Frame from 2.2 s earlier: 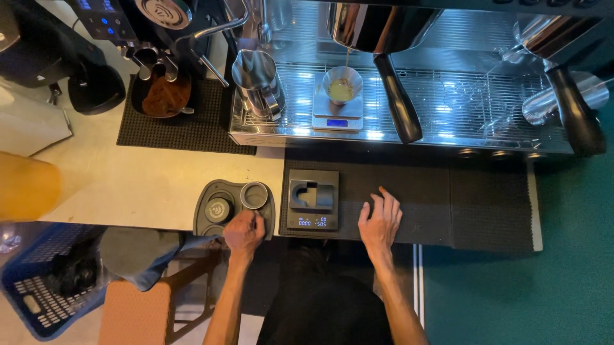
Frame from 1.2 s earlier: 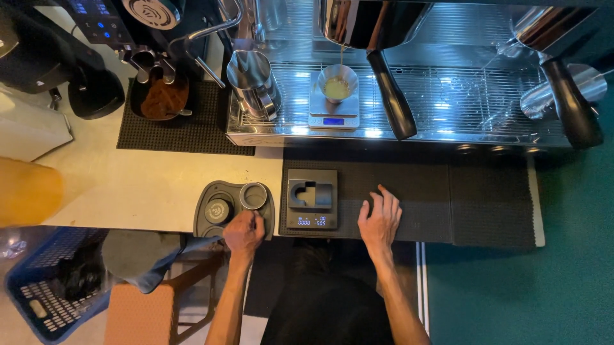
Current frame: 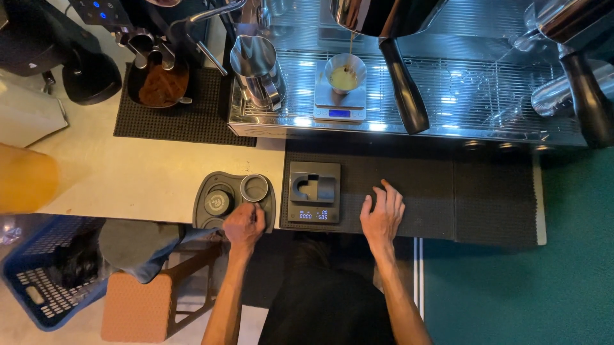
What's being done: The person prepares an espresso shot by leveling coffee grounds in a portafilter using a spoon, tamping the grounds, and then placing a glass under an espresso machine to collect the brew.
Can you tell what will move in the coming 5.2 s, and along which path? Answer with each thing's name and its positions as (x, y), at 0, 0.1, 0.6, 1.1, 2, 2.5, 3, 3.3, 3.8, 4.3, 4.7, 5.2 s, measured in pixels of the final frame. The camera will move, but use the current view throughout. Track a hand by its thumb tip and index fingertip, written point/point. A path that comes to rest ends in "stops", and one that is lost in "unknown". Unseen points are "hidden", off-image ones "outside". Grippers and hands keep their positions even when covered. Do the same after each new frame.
small steel espresso cup: (344, 75) (344, 75) (344, 75) (344, 75) (344, 75) (344, 75) (344, 75) (344, 75) (344, 78) (355, 70) (368, 76) (354, 95)
silver scale with blue display: (340, 100) (340, 100) (340, 100) (340, 100) (340, 100) (340, 100) (340, 100) (340, 100) (340, 100) (332, 94) (353, 95) (366, 90)
left hand: (255, 206)/(254, 219) (255, 206)/(254, 219) (256, 206)/(254, 220) (255, 205)/(254, 219) (256, 206)/(255, 218) (255, 206)/(252, 219) (255, 207)/(253, 220) (254, 207)/(253, 218) (299, 188)/(293, 183) (330, 106)/(309, 73) (359, 96)/(340, 61) (317, 138)/(297, 116)
right hand: (371, 198)/(374, 190) (371, 197)/(374, 190) (371, 198)/(374, 189) (372, 197)/(374, 189) outside/(606, 80) unknown

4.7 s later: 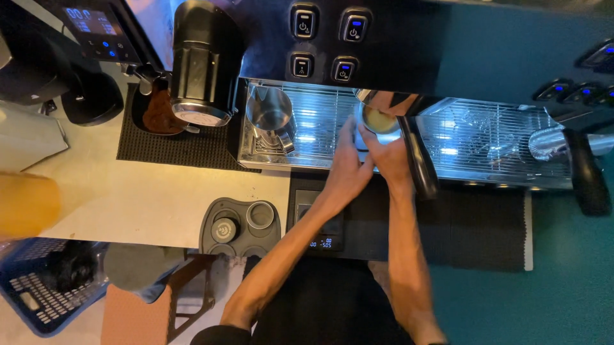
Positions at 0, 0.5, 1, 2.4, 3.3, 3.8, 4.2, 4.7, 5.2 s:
small steel espresso cup: (379, 119) (364, 138) (298, 107) (430, 130) (384, 160) (293, 110) hidden hidden hidden
silver scale with blue display: (365, 140) (386, 140) (410, 140) stops
left hand: (374, 151)/(356, 115) (333, 192)/(315, 172) (282, 153)/(272, 156) (349, 182)/(346, 162) (362, 165)/(358, 143) (268, 182)/(251, 164) (263, 156)/(268, 165) (262, 155)/(269, 162) (258, 157)/(268, 165)
right hand: (358, 128)/(386, 109) (342, 156)/(375, 116) (273, 128)/(292, 81) (398, 137)/(437, 113) (365, 171)/(406, 132) (278, 132)/(295, 106) (295, 107)/(279, 91) (310, 91)/(270, 83) (306, 99)/(286, 93)

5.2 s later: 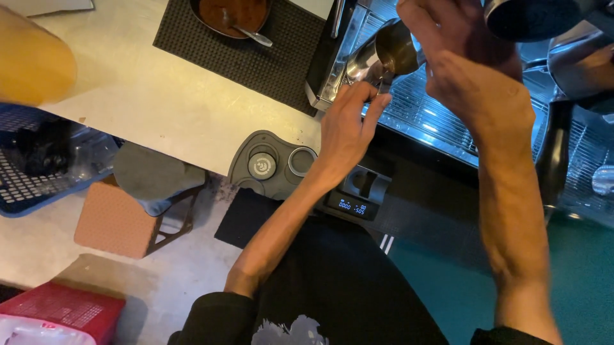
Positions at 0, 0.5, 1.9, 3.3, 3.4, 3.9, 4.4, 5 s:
small steel espresso cup: hidden (450, 136) (531, 124) stops
steel milk pitcher: (386, 56) (370, 60) (366, 72) stops
black-handled portafilter: (556, 142) (556, 142) (547, 138) (456, 141) (406, 158) (217, 206) (149, 189) (163, 191)
grey and yellow cloth: (155, 175) (155, 175) (155, 175) (155, 175) (155, 175) (155, 175) (110, 221) (115, 224)
left hand: (385, 98)/(376, 110) (385, 99)/(377, 106) (509, 200)/(518, 165) (536, 163)/(582, 128) (392, 204)/(400, 183) (171, 204)/(128, 202) (59, 234)/(78, 219) (103, 225)/(125, 234)
right hand: (474, 47)/(441, 30) (427, 145)/(482, 107) (549, 171)/(504, 142) (415, 176)/(404, 162) (378, 194)/(368, 176) (228, 223)/(230, 227) (164, 213)/(170, 214) (170, 210)/(174, 213)

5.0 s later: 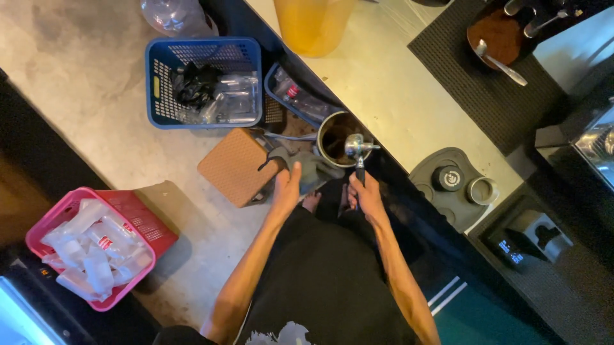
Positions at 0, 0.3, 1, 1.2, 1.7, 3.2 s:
black-handled portafilter: (358, 158) (359, 164) (343, 155) (349, 159) (392, 197) (559, 240)
grey and yellow cloth: (302, 168) (327, 133) (315, 169) (312, 167) (324, 142) (396, 173)
left hand: (300, 164)/(298, 180) (351, 162)/(343, 163) (303, 153)/(304, 163) (304, 167)/(298, 153) (354, 177)/(349, 154) (481, 194)/(506, 184)
right hand: (351, 176)/(351, 181) (359, 179)/(353, 180) (347, 175)/(357, 177) (349, 178)/(356, 180) (388, 208)/(375, 208) (564, 259)/(562, 259)

